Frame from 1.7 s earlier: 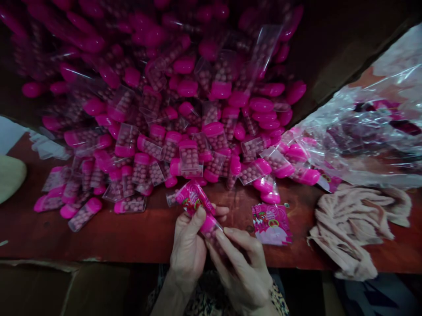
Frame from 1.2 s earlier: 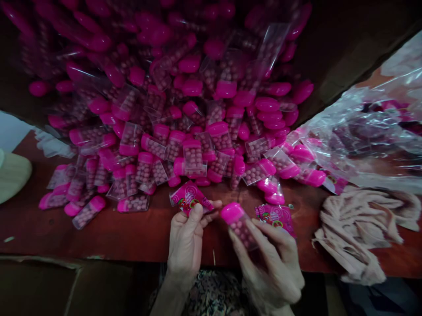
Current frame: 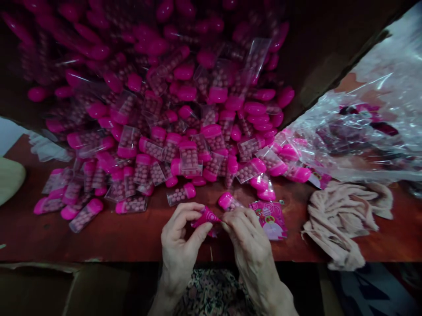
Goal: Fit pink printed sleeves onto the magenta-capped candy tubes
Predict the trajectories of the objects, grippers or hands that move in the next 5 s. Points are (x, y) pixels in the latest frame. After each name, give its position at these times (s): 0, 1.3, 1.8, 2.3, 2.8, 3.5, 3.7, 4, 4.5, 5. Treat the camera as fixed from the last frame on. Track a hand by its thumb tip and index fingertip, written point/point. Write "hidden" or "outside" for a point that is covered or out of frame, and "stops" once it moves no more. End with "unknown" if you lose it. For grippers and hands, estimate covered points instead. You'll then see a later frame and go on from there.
pink printed sleeve: (207, 218) (177, 224) (187, 229) (192, 219) (199, 206) (204, 196) (209, 196) (213, 199) (210, 200) (209, 202)
magenta-capped candy tube: (230, 205) (226, 228) (221, 250) (228, 237) (232, 232) (230, 229) (233, 229) (237, 232) (230, 231) (229, 232)
left hand: (208, 222)/(207, 220) (169, 217)/(167, 218) (180, 221)/(178, 220) (191, 212)/(192, 210) (212, 216)/(190, 190) (210, 206)/(210, 198) (215, 210)/(215, 200) (224, 214)/(220, 203) (219, 211)/(223, 205) (225, 213)/(229, 210)
right hand: (228, 221)/(220, 228) (224, 231)/(229, 220) (224, 253)/(224, 240) (230, 244)/(231, 231) (224, 237)/(230, 218) (228, 232)/(232, 216) (227, 232)/(232, 219) (223, 233)/(232, 220) (220, 232)/(229, 218) (221, 234)/(228, 219)

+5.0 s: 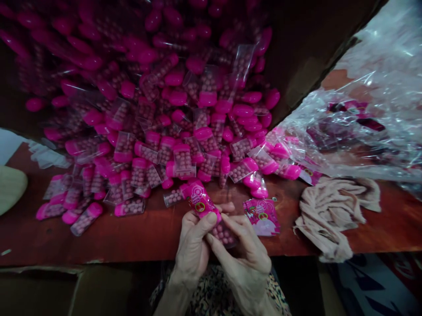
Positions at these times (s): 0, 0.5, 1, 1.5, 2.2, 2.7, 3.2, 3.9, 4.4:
pink printed sleeve: (202, 202) (206, 202) (203, 199) (207, 198) (217, 201) (217, 197) (224, 199) (206, 189) (203, 194)
magenta-capped candy tube: (222, 230) (225, 232) (219, 228) (219, 230) (215, 238) (216, 230) (220, 228) (212, 219) (212, 223)
left hand: (217, 212)/(221, 209) (225, 224)/(229, 215) (209, 207)/(222, 209) (210, 210)/(226, 214) (214, 212)/(224, 231) (214, 211)/(225, 219) (223, 219)/(227, 222) (210, 209)/(214, 204) (196, 204)/(213, 208)
right hand: (215, 232)/(219, 218) (222, 236)/(227, 219) (212, 235)/(209, 230) (209, 241)/(210, 232) (212, 246)/(224, 217) (209, 248)/(224, 209) (237, 220)/(239, 216) (213, 229)/(207, 222) (212, 230)/(208, 227)

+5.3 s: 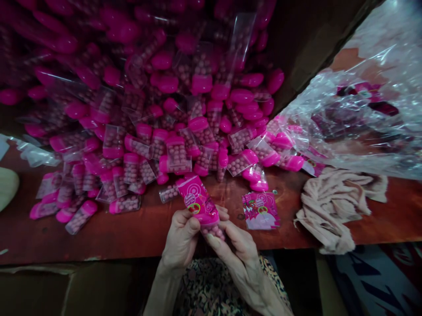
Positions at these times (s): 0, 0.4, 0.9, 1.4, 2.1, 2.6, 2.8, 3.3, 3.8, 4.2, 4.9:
pink printed sleeve: (196, 198) (193, 199) (192, 201) (187, 202) (192, 201) (198, 203) (204, 205) (203, 207) (189, 195) (210, 200) (215, 201)
magenta-capped candy tube: (213, 226) (211, 226) (211, 229) (208, 230) (213, 229) (214, 237) (217, 241) (214, 242) (202, 226) (206, 239) (209, 235)
left hand: (197, 219)/(215, 221) (201, 220)/(214, 215) (204, 219)/(211, 207) (200, 221)/(209, 215) (201, 214)/(216, 215) (206, 217)/(223, 224) (211, 223)/(228, 232) (209, 221)/(229, 229) (197, 213)/(208, 214) (194, 211)/(217, 227) (206, 211)/(211, 224)
right hand: (211, 234)/(204, 225) (209, 235)/(202, 227) (207, 236)/(201, 229) (209, 238)/(199, 221) (211, 235)/(202, 226) (210, 243)/(200, 234) (212, 246)/(204, 236) (210, 244)/(203, 236) (209, 248)/(209, 228) (218, 229)/(220, 218) (224, 215)/(224, 225)

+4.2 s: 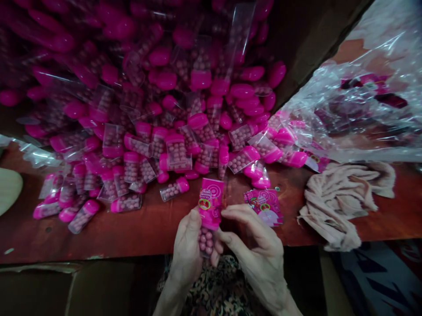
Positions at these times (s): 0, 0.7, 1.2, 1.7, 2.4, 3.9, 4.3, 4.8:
pink printed sleeve: (210, 198) (215, 199) (210, 194) (208, 195) (214, 196) (222, 198) (211, 195) (178, 190)
magenta-capped candy tube: (207, 237) (210, 233) (207, 230) (205, 231) (210, 236) (215, 231) (210, 229) (204, 212)
left hand: (195, 209)/(218, 226) (207, 209)/(212, 222) (201, 204)/(208, 220) (198, 204)/(209, 224) (205, 204)/(212, 221) (212, 208)/(215, 216) (205, 206)/(210, 217) (185, 200)/(199, 192)
right hand: (219, 227)/(221, 216) (225, 213)/(225, 223) (224, 215)/(226, 208) (225, 222)/(214, 219) (227, 217)/(223, 221) (230, 212)/(228, 225) (215, 211)/(220, 217) (205, 226)/(214, 209)

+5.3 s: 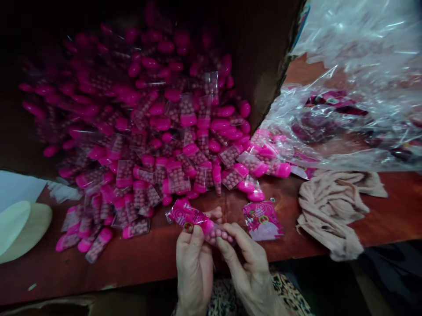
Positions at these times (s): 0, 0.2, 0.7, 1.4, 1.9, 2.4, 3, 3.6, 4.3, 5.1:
pink printed sleeve: (187, 216) (189, 221) (190, 219) (179, 246) (179, 263) (188, 227) (196, 228) (197, 230) (191, 213) (220, 214)
magenta-capped candy tube: (217, 232) (218, 242) (219, 242) (217, 265) (219, 278) (218, 250) (221, 260) (223, 264) (203, 236) (215, 247)
left hand: (200, 222)/(207, 217) (197, 232)/(212, 227) (197, 227)/(212, 217) (190, 234)/(218, 247) (196, 241)/(221, 257) (193, 233)/(210, 223) (215, 239)/(222, 245) (217, 245)/(227, 248) (206, 231)/(212, 227) (219, 238)/(219, 242)
right hand: (222, 241)/(217, 232) (224, 251)/(218, 235) (222, 253)/(217, 239) (217, 272)/(206, 265) (217, 278)/(206, 263) (218, 254)/(209, 242) (216, 270)/(209, 245) (217, 272)/(213, 242) (231, 244)/(220, 232) (227, 226)/(226, 242)

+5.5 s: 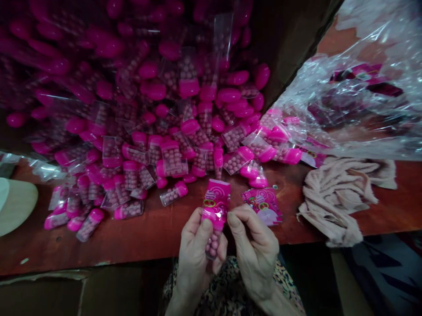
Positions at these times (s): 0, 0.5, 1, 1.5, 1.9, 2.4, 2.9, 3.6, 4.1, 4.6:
pink printed sleeve: (217, 198) (214, 197) (212, 195) (207, 195) (215, 197) (216, 195) (214, 194) (193, 170) (195, 181) (189, 183)
magenta-capped candy tube: (212, 237) (211, 237) (209, 233) (202, 230) (208, 227) (210, 227) (208, 231) (210, 201) (221, 202) hidden
left hand: (210, 215)/(217, 226) (207, 213)/(216, 230) (206, 212)/(215, 232) (205, 212)/(208, 224) (214, 219)/(213, 223) (213, 216)/(214, 217) (210, 212)/(212, 216) (191, 191)/(200, 187) (200, 185)/(203, 185) (198, 194)/(201, 194)
right hand: (230, 218)/(226, 226) (229, 223)/(220, 219) (228, 218)/(221, 223) (228, 223)/(222, 217) (226, 220)/(217, 223) (224, 216)/(222, 216) (229, 214)/(226, 225) (214, 211)/(207, 206) (231, 216)/(221, 210) unknown

